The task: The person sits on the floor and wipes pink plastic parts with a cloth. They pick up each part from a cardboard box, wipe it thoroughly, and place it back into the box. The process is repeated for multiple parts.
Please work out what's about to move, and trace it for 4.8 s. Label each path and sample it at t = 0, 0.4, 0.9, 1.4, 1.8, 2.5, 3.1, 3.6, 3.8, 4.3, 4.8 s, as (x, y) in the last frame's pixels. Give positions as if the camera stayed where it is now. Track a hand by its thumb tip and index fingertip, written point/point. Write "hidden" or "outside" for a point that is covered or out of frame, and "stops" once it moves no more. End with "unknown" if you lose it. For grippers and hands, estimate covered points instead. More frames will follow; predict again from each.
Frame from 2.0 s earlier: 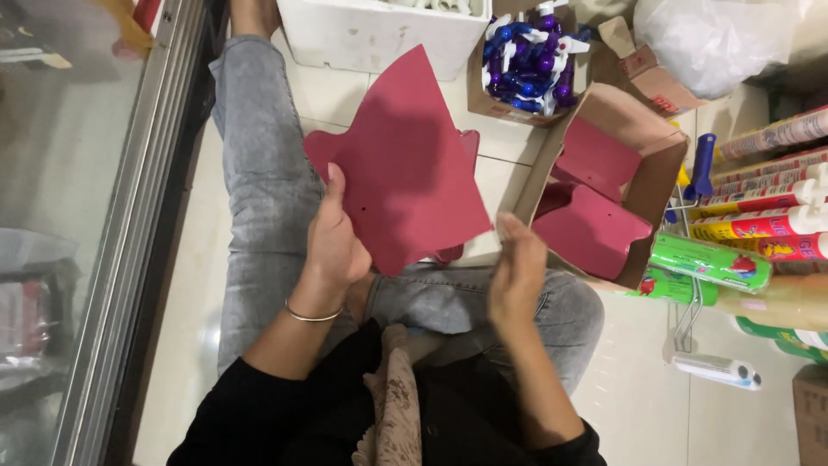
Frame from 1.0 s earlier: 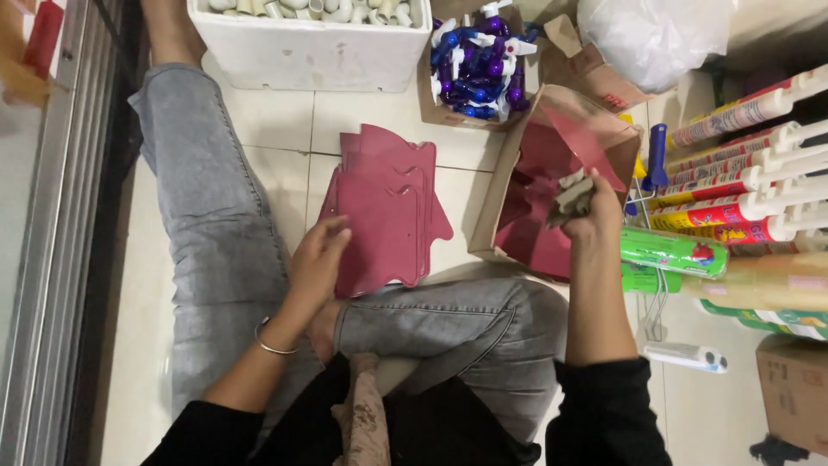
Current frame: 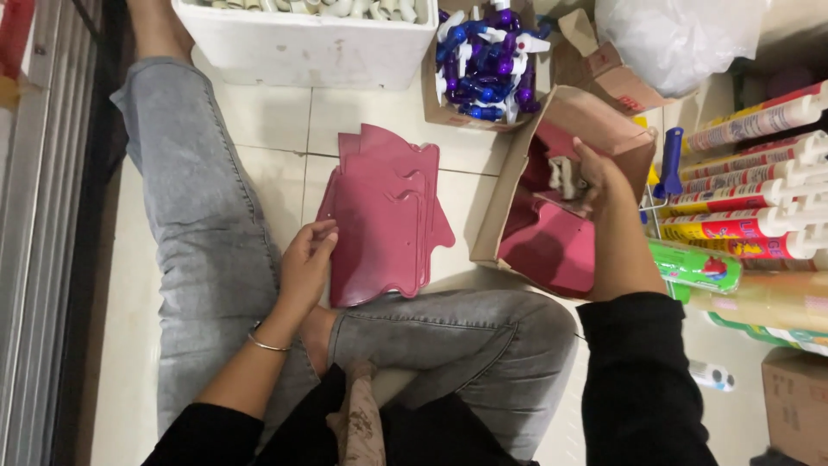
beige wiping cloth: (563, 177) (554, 184) (538, 195) (420, 258) (429, 256) (351, 282) (391, 269) (347, 304) (406, 274) (419, 248) (368, 298)
pink plastic plate: (375, 239) (375, 239) (375, 239) (374, 234) (359, 246) (412, 304) (405, 290) (419, 305) (404, 287) (417, 286) (400, 283)
left hand: (332, 233)/(332, 222) (336, 230)/(336, 221) (351, 244)/(329, 234) (359, 252)/(341, 246) (352, 247)/(300, 211) (388, 319)/(397, 264) (377, 335)/(384, 311) (380, 339)/(400, 305) (351, 333)/(367, 312) (377, 338)/(388, 309) (327, 257)/(398, 262)
right hand: (572, 141)/(563, 170) (554, 206)/(567, 203) (535, 185)/(522, 184) (408, 259)/(424, 245) (417, 261)/(420, 243) (354, 313)/(343, 274) (401, 284)/(392, 238) (354, 336)/(328, 313) (416, 306)/(395, 275) (416, 274)/(419, 228) (376, 328)/(361, 290)

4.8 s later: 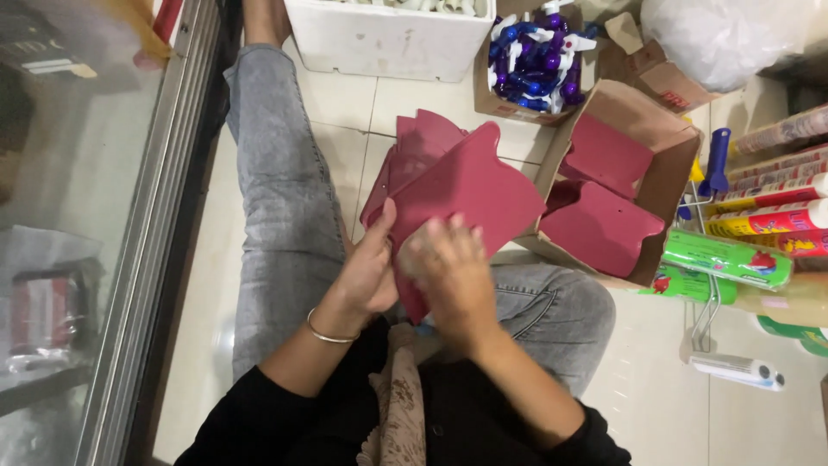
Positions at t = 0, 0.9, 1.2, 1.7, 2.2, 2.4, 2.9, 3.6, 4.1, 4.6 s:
beige wiping cloth: (417, 251) (464, 247) (433, 264) (518, 272) (470, 324) (498, 287) (496, 177) (422, 215) (501, 191) (509, 190)
pink plastic plate: (455, 211) (457, 195) (445, 181) (455, 219) (440, 259) (430, 218) (454, 229) (471, 237) (458, 239) (459, 226)
left hand: (395, 190)/(452, 202) (381, 171)/(434, 176) (363, 166)/(419, 169) (382, 192)/(417, 195) (404, 235)/(409, 233) (402, 213)/(412, 214) (420, 197)/(424, 206) (429, 193)/(444, 195) (420, 210)/(421, 223) (428, 191)/(433, 210)
right hand: (422, 281)/(412, 242) (459, 272)/(458, 236) (443, 285)/(427, 258) (553, 235)/(528, 232) (493, 342)/(449, 319) (499, 296)/(499, 263) (484, 195)/(496, 158) (422, 232)/(417, 198) (490, 216)/(508, 177) (495, 210)/(519, 171)

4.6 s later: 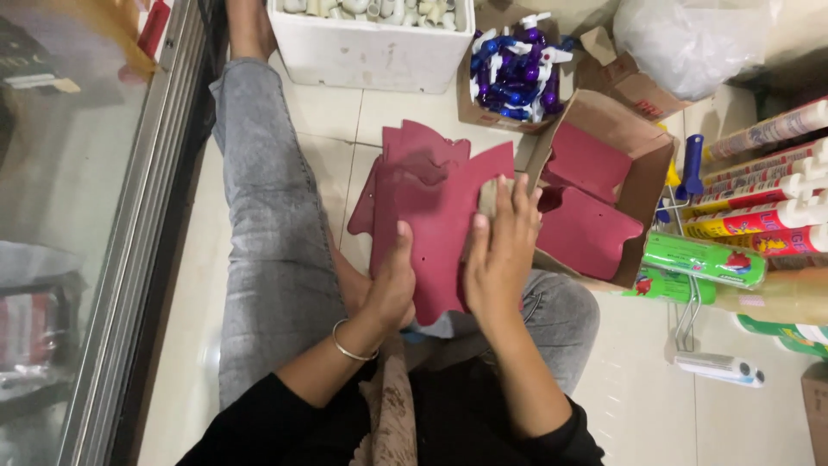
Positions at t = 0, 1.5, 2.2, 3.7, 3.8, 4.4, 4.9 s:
beige wiping cloth: (492, 197) (446, 281) (596, 198) (584, 191) (584, 190) hidden hidden
pink plastic plate: (445, 233) (427, 184) (597, 171) (591, 156) (592, 155) (594, 153) (588, 159)
left hand: (413, 200)/(419, 219) (422, 195)/(403, 204) (381, 224)/(389, 222) (378, 227)/(383, 228) stops
right hand: (479, 217)/(501, 179) (426, 293)/(447, 247) (618, 171)/(607, 174) (581, 192)/(598, 189) (578, 192)/(595, 190) (592, 180)/(596, 185) (597, 195)/(601, 181)

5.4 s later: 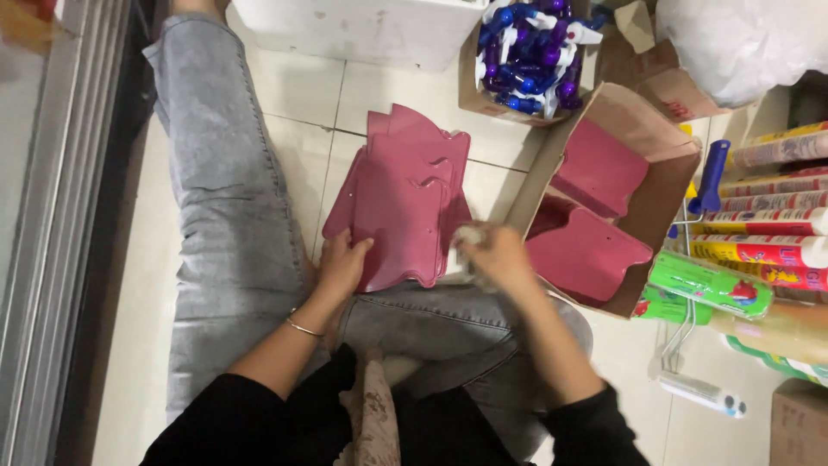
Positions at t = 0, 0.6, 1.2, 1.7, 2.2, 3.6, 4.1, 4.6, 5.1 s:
beige wiping cloth: (468, 242) (456, 245) (460, 212) (486, 231) (410, 230) (399, 307) (456, 245) (402, 292) (392, 336)
pink plastic plate: (399, 228) (397, 234) (407, 231) (417, 272) (432, 273) (442, 270) (433, 290) (428, 250) (415, 224)
left hand: (376, 237)/(356, 229) (370, 235)/(326, 199) (363, 227)/(349, 196) (389, 277)/(362, 271) (361, 240)/(387, 244) (328, 240)/(385, 250) (355, 258)/(396, 255) (312, 233)/(381, 217) (292, 215)/(356, 200)
right hand: (452, 254)/(458, 235) (439, 260)/(447, 239) (459, 224)/(453, 201) (482, 250)/(456, 227) (400, 266)/(395, 233) (380, 345)/(358, 329) (444, 275)/(454, 233) (401, 326)/(380, 303) (381, 385)/(345, 360)

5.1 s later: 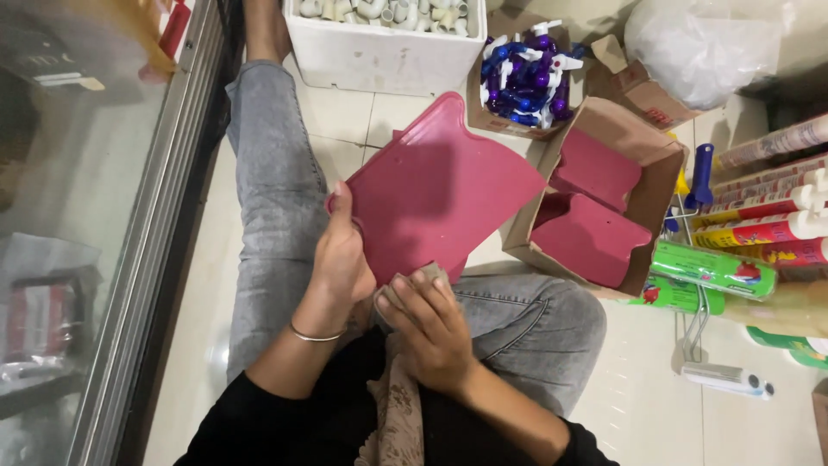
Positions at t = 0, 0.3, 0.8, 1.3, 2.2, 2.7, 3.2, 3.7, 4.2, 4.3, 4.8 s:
beige wiping cloth: (420, 282) (518, 218) (580, 275) (497, 308) (490, 183) (522, 180) (453, 204) (419, 211) (415, 251) (452, 235) (427, 266)
pink plastic plate: (436, 194) (434, 210) (488, 217) (433, 227) (457, 247) (459, 249) (462, 241) (470, 243) (461, 212) (457, 206) (426, 181)
left hand: (341, 184)/(389, 178) (343, 184)/(395, 181) (384, 196)/(407, 219) (402, 218)/(409, 224) (412, 233)/(433, 243) (429, 235)/(425, 251) (418, 211)/(449, 207) (409, 210)/(439, 208) (398, 209)/(447, 229) (393, 180)/(452, 194) (350, 176)/(399, 175)
right hand: (412, 325)/(382, 302) (519, 246)/(512, 217) (535, 269)/(559, 268) (489, 314)/(480, 294) (478, 209)/(490, 168) (501, 205)/(505, 165) (435, 231)/(446, 186) (410, 242)/(403, 205) (410, 280)/(398, 250) (450, 258)/(445, 226) (423, 290)/(403, 268)

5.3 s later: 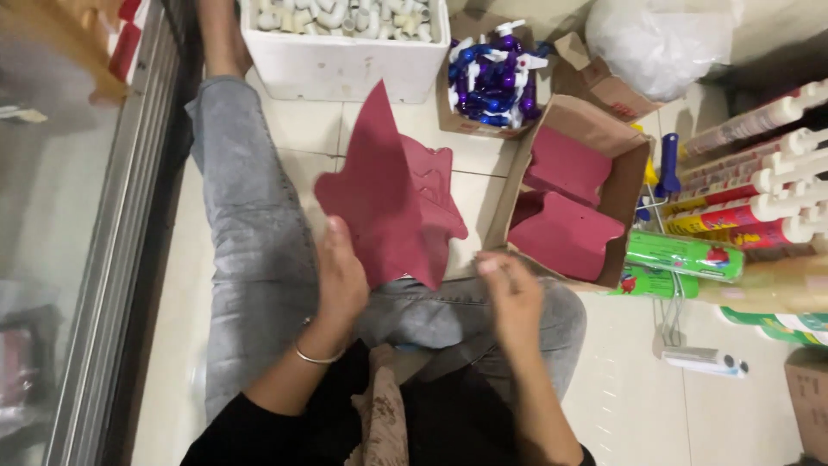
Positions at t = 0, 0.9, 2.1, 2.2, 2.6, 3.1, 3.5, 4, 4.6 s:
beige wiping cloth: (490, 263) (517, 258) hidden hidden (470, 216) (465, 229) (487, 183) (475, 192) (461, 220)
pink plastic plate: (378, 194) (541, 165) (570, 164) stops
pink plastic plate: (420, 233) (420, 233) (403, 232) (400, 233) (400, 236) (405, 229) (410, 235) (421, 251) (402, 233)
left hand: (337, 216)/(350, 207) (427, 231)/(422, 198) (353, 239)/(339, 232) (356, 238)/(339, 235) (368, 241)/(346, 242) (374, 233)/(327, 207) (392, 250)/(389, 227) (407, 294)/(406, 270) (402, 279)/(392, 241)
right hand: (481, 260)/(478, 258) (527, 214)/(518, 225) (564, 206)/(569, 209) (557, 201)/(569, 202) (467, 218)/(460, 210) (463, 223)/(462, 218) (494, 164)/(490, 153) (471, 201)/(477, 168) (452, 233)/(459, 208)

